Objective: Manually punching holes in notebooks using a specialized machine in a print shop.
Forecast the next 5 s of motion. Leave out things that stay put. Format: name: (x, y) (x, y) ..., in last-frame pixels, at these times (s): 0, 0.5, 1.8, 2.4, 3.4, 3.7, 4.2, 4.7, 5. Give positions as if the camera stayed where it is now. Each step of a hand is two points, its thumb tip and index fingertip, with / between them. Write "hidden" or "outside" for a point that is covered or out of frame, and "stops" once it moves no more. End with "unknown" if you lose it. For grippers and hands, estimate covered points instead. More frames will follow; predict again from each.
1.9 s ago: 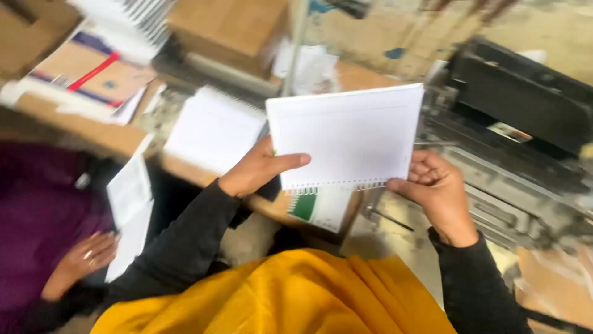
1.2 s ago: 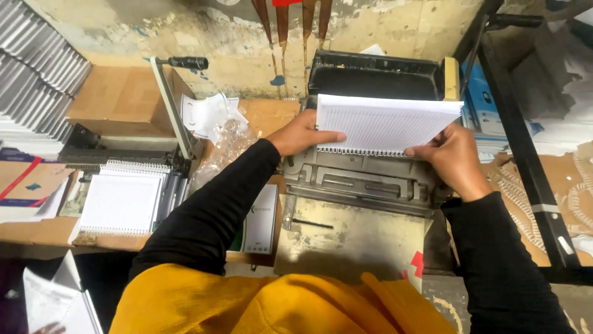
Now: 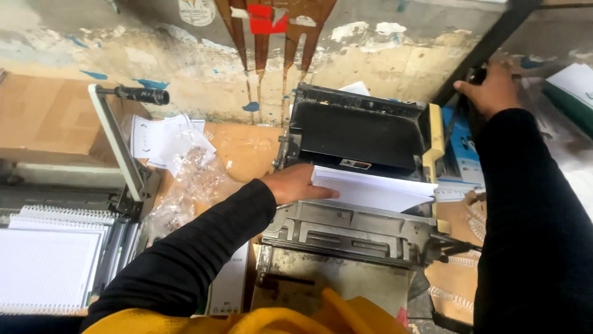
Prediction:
spiral notebook with green and white cover: (371, 189) (371, 190) (372, 193) (371, 192) (329, 153) (382, 215) (410, 268) (366, 295) (344, 331)
black lever handle of the binding machine: (491, 77) (543, 114) (540, 99) (557, 232) (511, 92) (511, 92) (511, 92) (511, 92) hidden
left hand: (338, 195)/(340, 183) (335, 197)/(340, 177) (337, 200)/(332, 187) (338, 200)/(339, 177) (278, 164)/(294, 152) (331, 217)/(336, 207) (356, 276)/(357, 259) (322, 316)/(317, 278) outside
right hand: (457, 84)/(478, 63) (520, 106)/(528, 111) (508, 93)/(515, 96) (499, 231)/(516, 224) (491, 209)/(474, 196) (441, 252)/(425, 258) (425, 294)/(414, 312) outside outside/(352, 323)

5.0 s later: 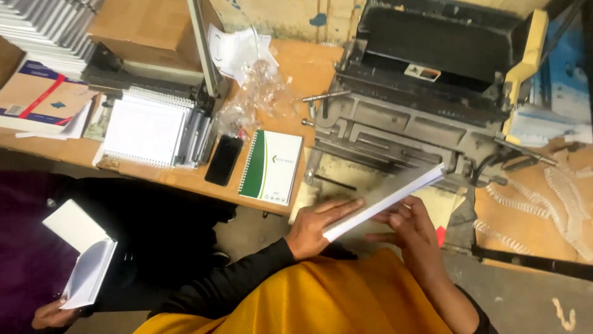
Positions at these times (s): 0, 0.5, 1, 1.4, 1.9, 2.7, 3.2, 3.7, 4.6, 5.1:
spiral notebook with green and white cover: (385, 199) (358, 207) (348, 201) (347, 204) (355, 202) (286, 166) (287, 187) stops
spiral notebook with green and white cover: (145, 132) (145, 132) (145, 132) (145, 132) (145, 132) (145, 132) (145, 132) (143, 131) (258, 120) (461, 92)
left hand: (347, 223)/(359, 205) (339, 230)/(350, 196) (330, 221)/(336, 177) (290, 191)/(290, 177) (313, 188)/(315, 174) (262, 167)/(251, 152) (137, 127)/(134, 118) (109, 145)/(102, 141) (219, 150)/(227, 143) (403, 105)/(413, 92)
right hand: (394, 219)/(392, 203) (345, 215)/(357, 182) (323, 209)/(338, 172) (365, 210)/(370, 192) (370, 177)/(360, 174) (288, 187)/(295, 161) (228, 187)/(223, 170) (170, 154)/(183, 141) (303, 150)/(299, 137) (476, 124)/(509, 145)

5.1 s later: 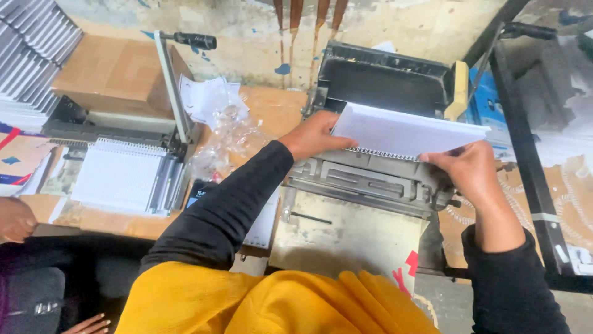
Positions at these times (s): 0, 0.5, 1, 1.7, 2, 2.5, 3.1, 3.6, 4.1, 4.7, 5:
spiral notebook with green and white cover: (403, 132) (397, 130) (392, 123) (392, 122) (391, 122) (390, 120) (390, 125) (390, 122) (383, 99) (401, 118) (403, 143)
black lever handle of the binding machine: (530, 31) (530, 31) (526, 14) (564, 53) (563, 133) (577, 53) (556, 158) (558, 27) (528, 28) stops
left hand: (356, 145)/(364, 133) (353, 137)/(357, 127) (359, 128)/(361, 123) (356, 128)/(362, 115) (356, 128)/(363, 119) (356, 128)/(360, 120) (354, 128)/(358, 118) (354, 128)/(358, 118) (353, 104)/(358, 97) (358, 120)/(362, 121) (359, 150)/(366, 147)
right hand: (420, 157)/(449, 173) (420, 154)/(424, 133) (513, 23)/(515, 8) (549, 57)/(552, 56) (520, 131)/(533, 133) (544, 55)/(551, 58) (508, 156)/(518, 151) (520, 33)/(536, 12) (461, 44)/(486, 10) (458, 143)/(455, 131) (430, 167)/(434, 152)

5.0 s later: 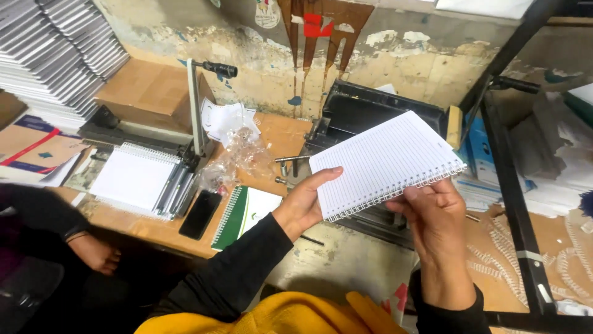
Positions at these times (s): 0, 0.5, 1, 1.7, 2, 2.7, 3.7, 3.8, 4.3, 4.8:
spiral notebook with green and white cover: (385, 167) (326, 198) (304, 247) (302, 248) (301, 251) (310, 253) (238, 224) (236, 216) (212, 213) (212, 213)
left hand: (344, 168)/(354, 169) (303, 215)/(307, 194) (291, 283)/(300, 254) (295, 271)/(309, 239) (286, 264)/(296, 237) (280, 236)/(290, 234) (223, 245)/(219, 234) (225, 236)/(219, 224) (173, 214)/(169, 210) (129, 200)/(115, 204)
right hand: (409, 192)/(414, 179) (324, 284)/(331, 283) (303, 264)/(320, 237) (299, 266)/(315, 239) (308, 272)/(320, 245) (364, 247)/(353, 246) (258, 220)/(263, 213) (256, 221)/(263, 205) (217, 234)/(215, 213) (159, 194)/(166, 186)

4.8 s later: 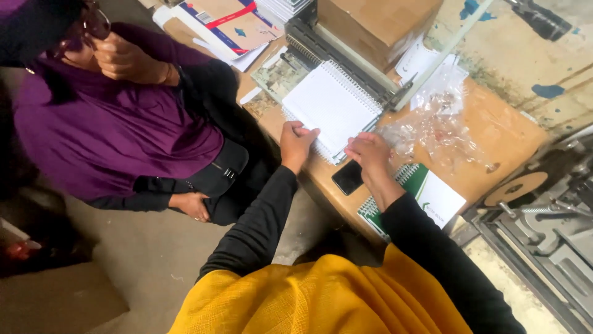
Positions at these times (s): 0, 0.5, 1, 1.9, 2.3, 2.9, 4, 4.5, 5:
spiral notebook with lined page showing: (330, 109) (318, 111) (347, 147) (468, 215) outside outside outside outside outside
left hand: (318, 131)/(300, 126) (313, 130)/(305, 134) (315, 161)/(316, 146) (439, 252)/(432, 237) outside outside outside outside outside
right hand: (353, 143)/(359, 135) (332, 151)/(341, 149) (385, 158)/(387, 147) (524, 241)/(529, 236) outside outside outside outside unknown

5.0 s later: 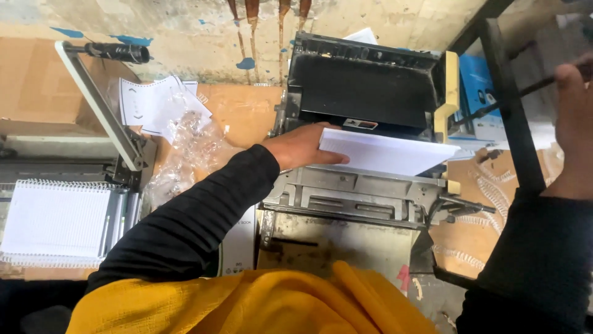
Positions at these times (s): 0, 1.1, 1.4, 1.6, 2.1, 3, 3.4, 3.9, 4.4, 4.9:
spiral notebook with lined page showing: (385, 152) (386, 157) (384, 155) (386, 158) (388, 152) (354, 119) (339, 173) (324, 182) (331, 186) (338, 190)
black lever handle of the binding machine: hidden (587, 80) (565, 199) (566, 193) (542, 11) (546, 39) stops
left hand: (348, 162)/(349, 141) (345, 166)/(339, 148) (344, 165)/(343, 144) (343, 166)/(337, 143) (345, 163)/(327, 148) (304, 145)/(318, 125) (284, 202)/(301, 178) (273, 211)/(282, 190) (276, 216)/(292, 197) (281, 216)/(299, 200)

